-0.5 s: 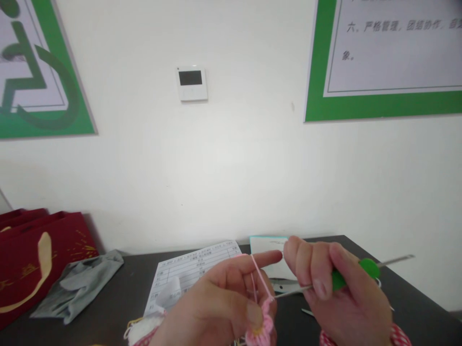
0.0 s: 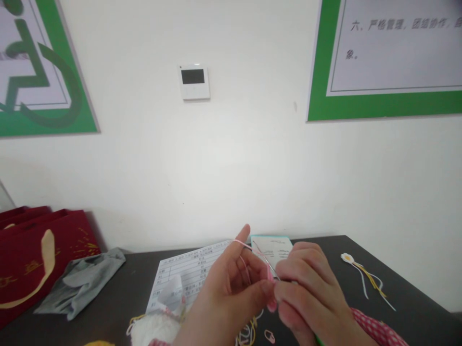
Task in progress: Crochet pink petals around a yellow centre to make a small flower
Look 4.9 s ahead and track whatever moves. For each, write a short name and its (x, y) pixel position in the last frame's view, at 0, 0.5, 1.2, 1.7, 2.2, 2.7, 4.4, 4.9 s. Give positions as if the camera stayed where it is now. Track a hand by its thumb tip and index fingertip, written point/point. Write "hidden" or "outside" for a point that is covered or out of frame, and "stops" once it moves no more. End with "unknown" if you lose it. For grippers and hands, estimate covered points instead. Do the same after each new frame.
green-handled crochet hook: (307, 322) (317, 294) (331, 258) (310, 256) (315, 252) (331, 260) hidden (312, 312)
pink and yellow crochet flower: (271, 291) (269, 321) (269, 300) (275, 277) (288, 298) (284, 298) (257, 261) (261, 286)
left hand: (283, 283)/(250, 228) (276, 324)/(285, 254) (280, 302)/(287, 248) (286, 273)/(253, 227) (309, 305)/(264, 237) (297, 300)/(261, 238) (258, 247)/(209, 217) (276, 277)/(236, 231)

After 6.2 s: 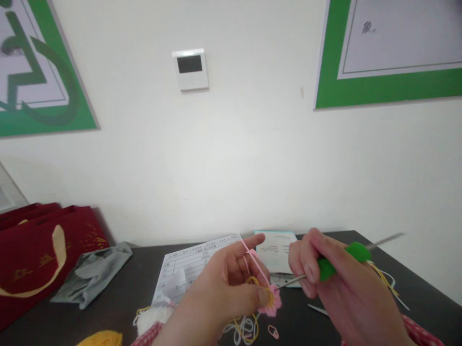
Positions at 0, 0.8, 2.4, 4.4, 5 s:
green-handled crochet hook: (332, 264) (298, 256) hidden outside (384, 315)
pink and yellow crochet flower: (269, 299) (259, 275) (270, 295) (280, 319) (282, 328)
left hand: (278, 295)/(262, 237) (266, 268)/(238, 208) (296, 311)/(283, 270) outside/(284, 262) outside/(291, 265)
right hand: (311, 230)/(315, 287) (282, 234)/(291, 260) unknown

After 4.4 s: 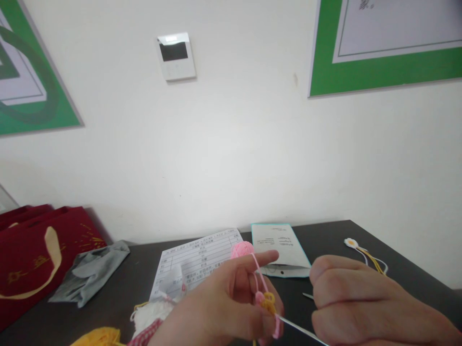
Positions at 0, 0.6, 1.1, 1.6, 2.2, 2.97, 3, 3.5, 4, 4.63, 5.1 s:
green-handled crochet hook: (325, 342) (369, 309) (347, 275) (309, 258) (376, 314) (380, 312) (377, 308) (368, 298) (333, 265) (294, 254) (296, 254)
pink and yellow crochet flower: (269, 312) (271, 321) (263, 298) (262, 292) (267, 310) (277, 329) (278, 329) (280, 334) (268, 298) (255, 265) (251, 261)
left hand: (284, 344)/(276, 255) outside/(282, 258) (279, 323)/(269, 246) (287, 307)/(255, 234) (275, 339)/(291, 263) outside/(319, 300) outside/(318, 302) outside/(309, 329) (289, 313)/(281, 249) (265, 261)/(246, 222) (257, 255)/(242, 217)
right hand: outside (352, 263)/outside (321, 235)/(318, 309) (291, 226)/(300, 276) (363, 289)/outside (357, 283)/outside (354, 278)/outside (335, 263)/outside (308, 225)/(317, 295) (290, 223)/(282, 257) (293, 224)/(291, 257)

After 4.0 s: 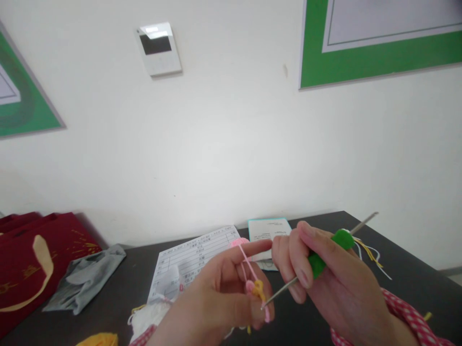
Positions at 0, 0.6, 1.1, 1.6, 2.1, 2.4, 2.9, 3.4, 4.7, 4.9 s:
green-handled crochet hook: (321, 260) (285, 250) (287, 250) (298, 244) (301, 247) (300, 249) (281, 252) (296, 271) (313, 284) (296, 265)
pink and yellow crochet flower: (259, 296) (246, 264) (242, 259) (242, 257) (239, 260) (244, 262) (250, 260) (250, 261) (250, 263) (252, 266)
left hand: (279, 311)/(273, 245) (256, 259)/(237, 220) (247, 254)/(233, 215) (247, 252)/(232, 214) (245, 247)/(230, 215) (255, 260)/(232, 214) (258, 259)/(226, 213) (258, 263)/(218, 213) (254, 255)/(228, 212) (261, 264)/(226, 216)
right hand: (297, 221)/(306, 292) (280, 219)/(274, 254) (284, 219)/(283, 253) (286, 215)/(290, 251) (287, 219)/(291, 256) (283, 220)/(286, 260) (286, 220)/(280, 252) (291, 248)/(279, 271) (278, 266)/(273, 275) (261, 266)/(274, 263)

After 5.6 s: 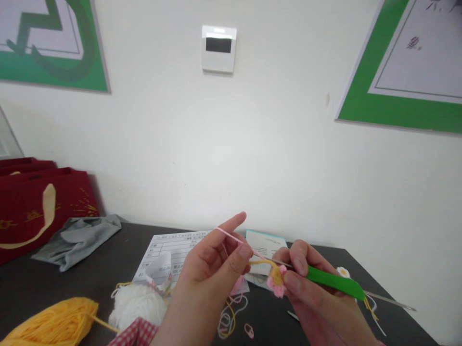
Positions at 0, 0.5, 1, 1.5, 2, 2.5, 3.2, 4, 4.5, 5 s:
green-handled crochet hook: (328, 281) (328, 282) (329, 285) (340, 303) (348, 316) (365, 297) (320, 297) (322, 298) (356, 304) (343, 320)
pink and yellow crochet flower: (278, 280) (277, 289) (279, 296) (271, 280) (266, 284) (265, 281) (269, 282) (270, 280) (259, 274) (257, 274)
left hand: (252, 235)/(244, 216) (246, 232)/(233, 209) (238, 229)/(226, 207) (277, 267)/(247, 215) (275, 257)/(251, 220) (276, 258)/(250, 223) (276, 258)/(234, 211) (279, 260)/(236, 211) (267, 247)/(237, 215) (266, 247)/(237, 219)
right hand: (285, 270)/(302, 280) (282, 274)/(300, 285) (282, 280)/(299, 291) (280, 279)/(298, 291) (301, 276)/(298, 285) (411, 304)/(311, 273) (272, 279)/(270, 290) (273, 278)/(270, 287) (341, 270)/(314, 286) (337, 292)/(309, 313)

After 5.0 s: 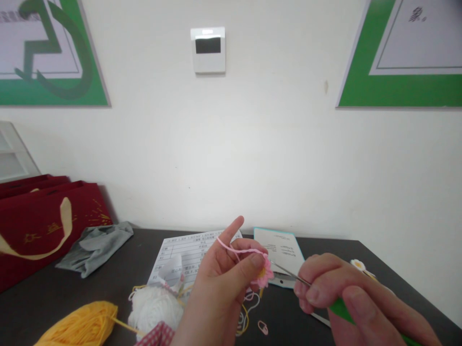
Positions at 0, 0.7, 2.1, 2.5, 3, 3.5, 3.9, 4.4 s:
green-handled crochet hook: (350, 314) hidden (359, 305) (334, 264) outside hidden hidden hidden
pink and yellow crochet flower: (263, 271) (264, 273) (265, 274) (266, 275) (298, 313) hidden hidden hidden
left hand: (269, 244)/(241, 217) (271, 245)/(244, 218) (269, 246)/(241, 216) (271, 249)/(244, 218) (305, 292)/(257, 230) outside unknown

